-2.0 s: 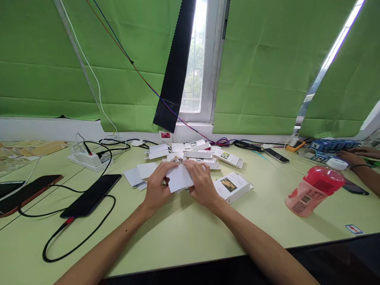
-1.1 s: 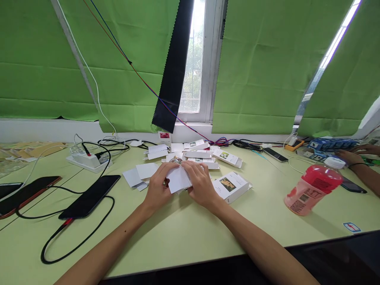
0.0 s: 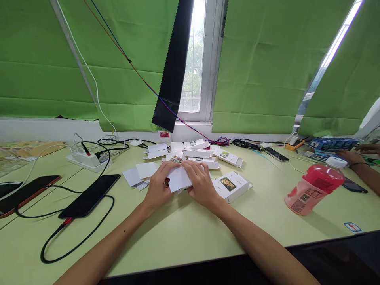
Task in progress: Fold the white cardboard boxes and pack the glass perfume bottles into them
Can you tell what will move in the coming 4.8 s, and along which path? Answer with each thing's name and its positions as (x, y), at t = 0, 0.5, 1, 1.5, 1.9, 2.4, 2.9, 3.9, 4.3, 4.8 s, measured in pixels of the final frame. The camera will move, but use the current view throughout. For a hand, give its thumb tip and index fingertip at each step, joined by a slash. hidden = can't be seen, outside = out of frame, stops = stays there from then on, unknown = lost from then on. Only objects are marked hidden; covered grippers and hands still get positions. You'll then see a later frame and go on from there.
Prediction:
white box with yellow flower picture: (180, 177) (180, 177) (180, 176) (180, 176) (180, 176) (181, 176) (183, 174) (188, 172) stops
left hand: (175, 179)/(181, 167) (176, 180)/(182, 168) (176, 181)/(182, 167) (176, 180)/(183, 167) (176, 180)/(183, 167) (175, 180)/(181, 166) (176, 178)/(175, 164) (185, 179)/(186, 168) stops
right hand: (192, 185)/(180, 165) (192, 186)/(180, 165) (192, 186)/(180, 164) (191, 185)/(180, 164) (192, 186)/(181, 164) (192, 186)/(180, 165) (189, 182)/(183, 163) (190, 182)/(189, 161) stops

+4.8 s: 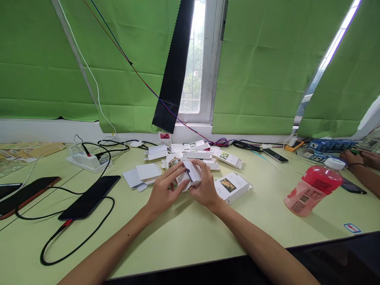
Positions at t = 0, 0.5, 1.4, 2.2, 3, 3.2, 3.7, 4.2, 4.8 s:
white box with yellow flower picture: (189, 173) (193, 172) (196, 170) (202, 163) (205, 166) (204, 165) (199, 160) (200, 156) (204, 160)
left hand: (187, 179)/(188, 170) (183, 180)/(188, 168) (185, 183)/(190, 169) (182, 179)/(180, 163) (190, 192)/(192, 175) (190, 193)/(192, 175) (191, 194)/(192, 173) (192, 195)/(197, 193) (192, 196)/(193, 201)
right hand: (192, 182)/(191, 162) (194, 179)/(196, 159) (194, 177)/(199, 160) (196, 169)/(208, 154) (210, 158)/(210, 155) (206, 159)/(209, 155) (189, 168)/(197, 157) (196, 166)/(206, 151) (211, 172)/(205, 153)

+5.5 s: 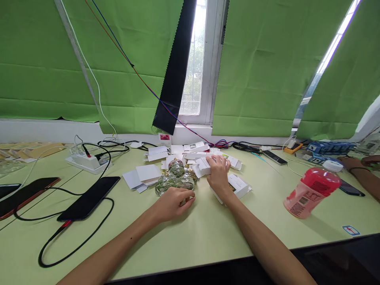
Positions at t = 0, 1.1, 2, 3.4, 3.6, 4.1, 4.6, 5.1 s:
white box with yellow flower picture: (203, 167) (205, 171) (207, 182) stops
white folded cardboard insert: (148, 173) (148, 173) (150, 171) (155, 168) (154, 167) stops
left hand: (192, 199)/(192, 204) (192, 200)/(192, 205) (158, 163)/(158, 162) (156, 168)/(148, 163) (155, 169)/(147, 163) (148, 167)/(138, 161) unknown
right hand: (213, 175)/(206, 159) (212, 171)/(204, 166) (213, 172)/(203, 163) (212, 161)/(214, 162) (217, 160)/(219, 163) (214, 162)/(215, 164) (213, 169)/(213, 161) (214, 170)/(211, 166)

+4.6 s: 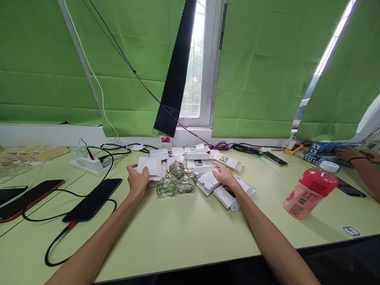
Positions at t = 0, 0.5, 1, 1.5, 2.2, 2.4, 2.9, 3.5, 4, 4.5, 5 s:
white box with yellow flower picture: (234, 192) (234, 192) (234, 192) (234, 192) (234, 192) (234, 192) (234, 192) (234, 192) (231, 193) (240, 185) (204, 160)
white box with green flower picture: (199, 165) (199, 165) (199, 165) (199, 165) (198, 157) (197, 157) (175, 151) (170, 154) (169, 156) (162, 155) (160, 154)
right hand: (213, 171)/(213, 163) (214, 171)/(211, 168) (215, 171)/(209, 169) (215, 171)/(207, 170) (219, 164)/(209, 160) (219, 163)/(209, 159) (201, 171)/(190, 161) (215, 163)/(212, 159) (234, 171)/(234, 174) (243, 165)/(242, 169) (213, 151)/(215, 151)

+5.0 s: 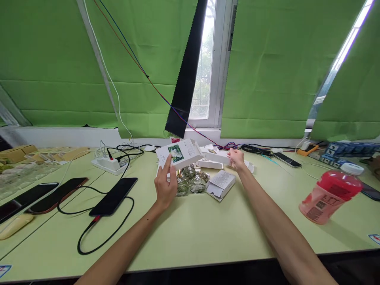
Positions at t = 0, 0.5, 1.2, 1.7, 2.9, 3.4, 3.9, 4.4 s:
white box with green flower picture: (179, 154) (180, 154) (185, 157) (186, 157) (188, 158) stops
white box with lime-green picture: (245, 165) (236, 162) (229, 164) stops
left hand: (173, 167)/(171, 155) (175, 167)/(172, 155) (179, 169)/(178, 156) (180, 169)/(179, 157) (181, 170)/(181, 157) stops
right hand: (223, 151)/(225, 151) (238, 157)/(236, 153) (236, 164)/(236, 167) (224, 168)/(228, 170) (208, 189)/(210, 170) (218, 199)/(207, 176) (224, 198)/(208, 178) (226, 184)/(212, 177)

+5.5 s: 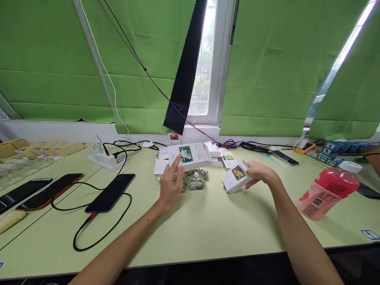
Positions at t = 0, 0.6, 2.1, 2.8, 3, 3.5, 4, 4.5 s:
white box with yellow flower picture: (237, 177) (226, 180) (226, 180) (226, 180) (226, 180) (226, 180) (226, 180) hidden
white box with green flower picture: (188, 155) (189, 156) (214, 163) (208, 166) (207, 167) (209, 167) (207, 166) (214, 167)
left hand: (181, 167)/(181, 155) (182, 168)/(182, 155) (197, 181)/(199, 174) (195, 179)/(197, 172) (194, 179)/(194, 171) (192, 178)/(197, 172) (200, 183)/(199, 180) (208, 186)/(203, 179)
right hand: (243, 177)/(237, 174) (241, 162)/(238, 162) (213, 163)/(212, 159) (214, 160)/(207, 158) (210, 163)/(206, 159) (211, 163)/(207, 159) (219, 156)/(207, 158) (226, 162)/(210, 151)

